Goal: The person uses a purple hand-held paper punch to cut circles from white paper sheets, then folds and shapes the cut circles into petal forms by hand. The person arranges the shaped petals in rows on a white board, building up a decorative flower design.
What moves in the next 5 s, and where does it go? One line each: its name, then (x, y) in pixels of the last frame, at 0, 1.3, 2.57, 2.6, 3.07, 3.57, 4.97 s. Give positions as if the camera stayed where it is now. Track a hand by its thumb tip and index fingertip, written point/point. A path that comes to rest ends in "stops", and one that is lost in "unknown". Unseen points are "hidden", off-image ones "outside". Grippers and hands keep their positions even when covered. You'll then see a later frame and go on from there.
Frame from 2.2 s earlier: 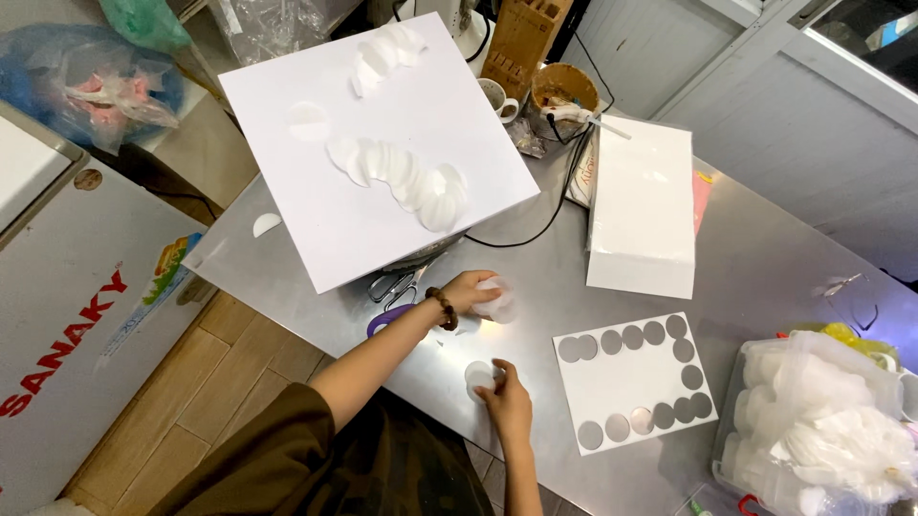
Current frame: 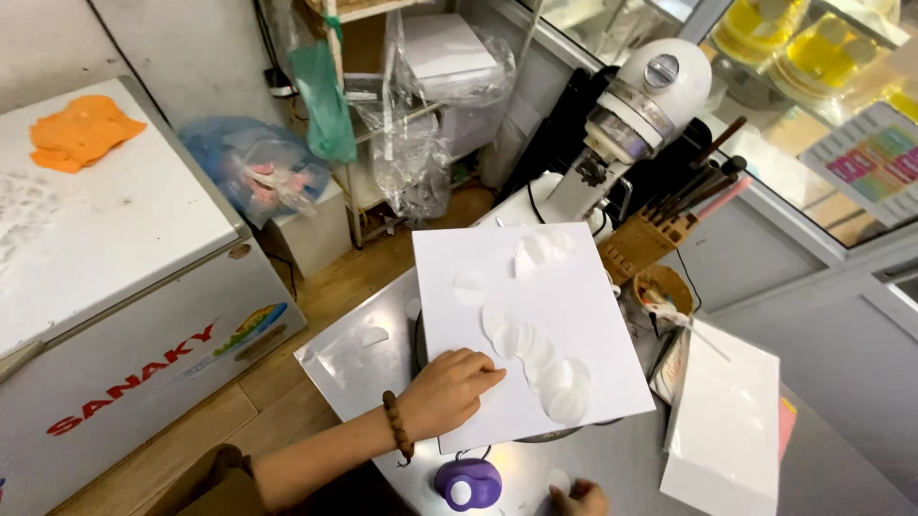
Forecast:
white paper circle: (559, 484) (548, 457) (548, 481) (546, 481) (547, 470) hidden hidden
row of white paper petals: (552, 377) (552, 377) (552, 377) (552, 377) (552, 377) (552, 377) (558, 404)
left hand: (474, 394)/(500, 377) (522, 482)/(554, 434) (535, 470)/(527, 464) (535, 471)/(526, 465) (528, 457)/(520, 451) (488, 350)/(479, 349) (527, 380)/(560, 363)
right hand: (552, 493)/(570, 491) (553, 483)/(562, 456) (562, 491)/(553, 486) (561, 491)/(553, 485) (544, 489)/(532, 494) (534, 489)/(548, 475) (532, 486)/(554, 478)

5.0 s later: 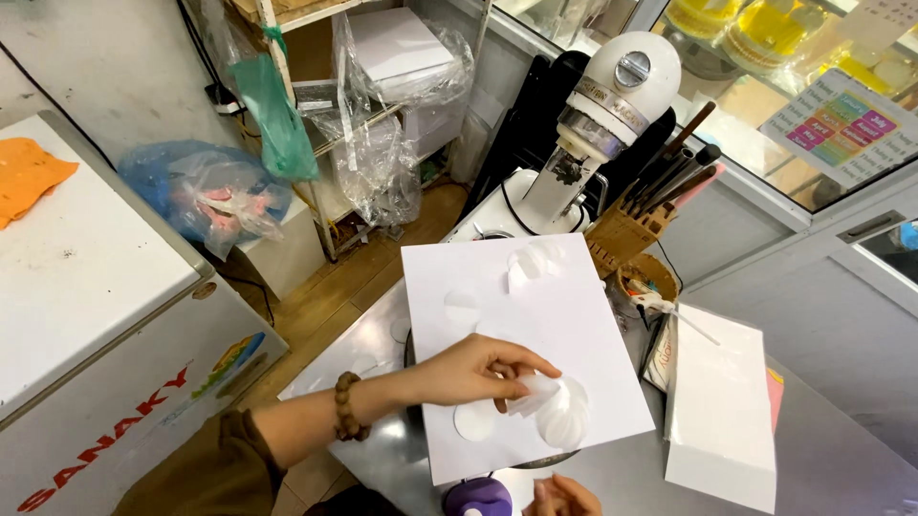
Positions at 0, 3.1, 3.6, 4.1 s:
row of white paper petals: (556, 407) (550, 388) stops
left hand: (525, 393)/(556, 371) (522, 450)/(539, 430) (453, 285)/(451, 283) (481, 389)/(488, 387)

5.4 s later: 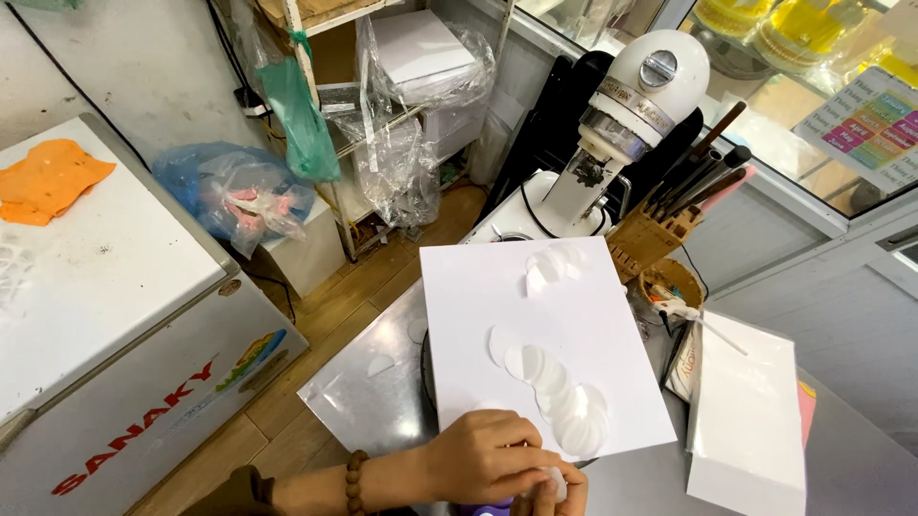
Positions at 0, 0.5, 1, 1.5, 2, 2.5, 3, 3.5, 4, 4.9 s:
small bunch of white paper petals: (554, 484) (538, 483) (528, 482) (554, 458) (551, 470) (551, 468) (546, 474) (551, 471) (574, 425) (622, 357)
row of white paper petals: (565, 401) (565, 401) (565, 401) (565, 401) (565, 401) (565, 401) (565, 401) (565, 401) (563, 399) (552, 387)
left hand: (544, 476)/(548, 462) (503, 336)/(492, 316) (491, 335)/(501, 324) (546, 446)/(542, 441) (551, 453)/(571, 434) (555, 460)/(558, 441) (533, 467)/(557, 444) (506, 366)/(562, 340) (523, 393)/(591, 372) (569, 362)/(594, 330)

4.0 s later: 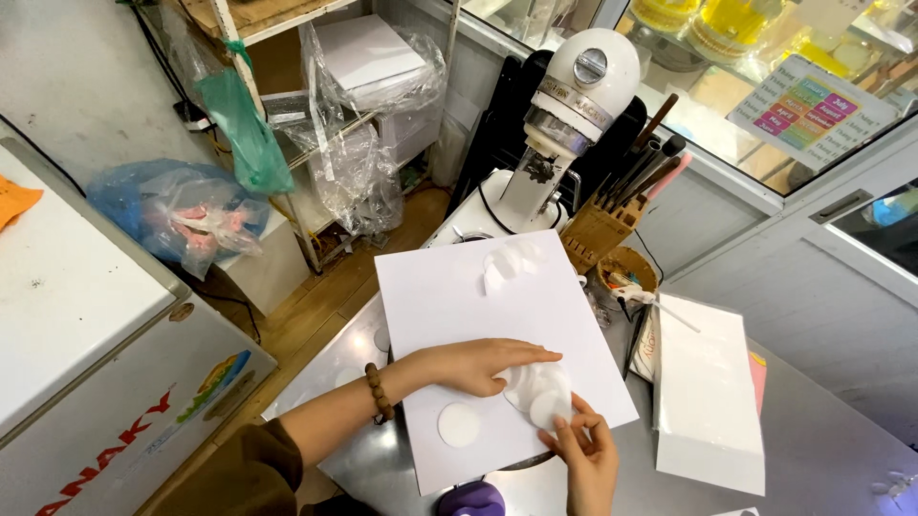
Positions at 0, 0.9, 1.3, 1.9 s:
small bunch of white paper petals: (549, 410) (588, 339) (590, 402) (524, 396)
row of white paper petals: (534, 384) (524, 375) (523, 367) (547, 362)
left hand: (496, 383)/(559, 356) (539, 349)/(562, 316) (481, 377)/(523, 335) (524, 376)/(529, 357)
right hand: (562, 418)/(567, 426) (594, 353)/(588, 357) (599, 414)/(598, 417) (535, 410)/(545, 402)

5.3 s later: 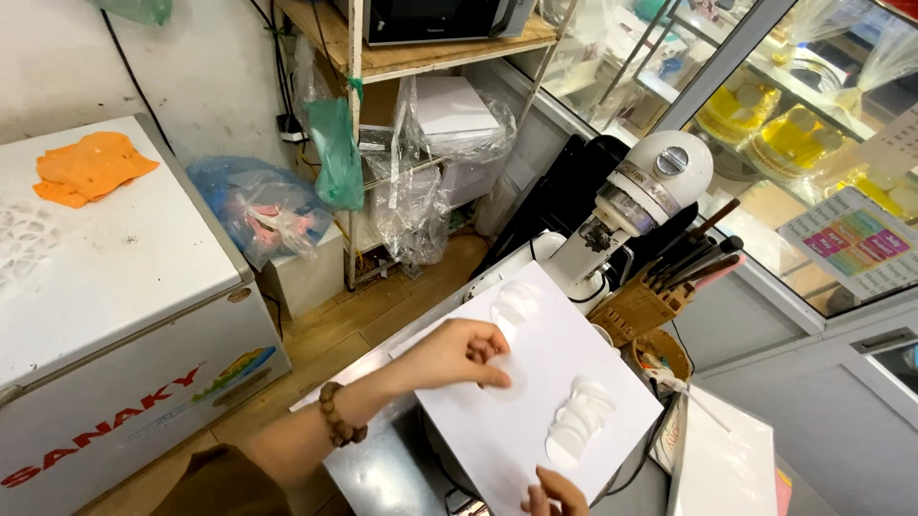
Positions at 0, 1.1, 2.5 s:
stack of white paper circles: (503, 381) (465, 367) (465, 367)
left hand: (507, 384)/(504, 367) (555, 509)/(547, 501) (541, 490)/(552, 462)
right hand: (539, 488)/(549, 475) (560, 511)/(563, 499) outside

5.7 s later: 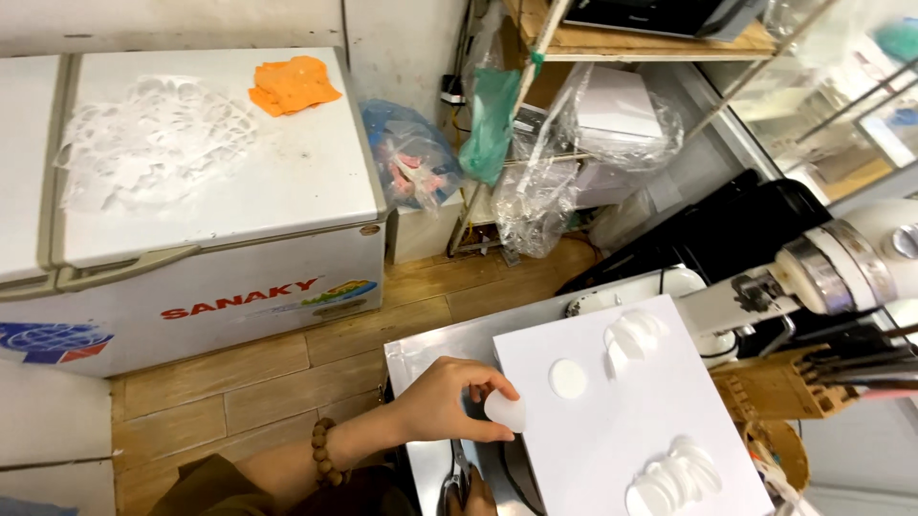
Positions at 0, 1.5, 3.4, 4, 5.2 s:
metal scissors: (456, 473) (479, 477) (473, 451) (463, 448) (478, 442)
thin white paper circle: (505, 410) (566, 488) hidden hidden hidden
left hand: (506, 441)/(512, 403) (566, 489)/(565, 473) (445, 465)/(488, 461) (453, 448)/(463, 425) outside
right hand: (453, 495)/(477, 466) (571, 499)/(567, 499) outside outside outside

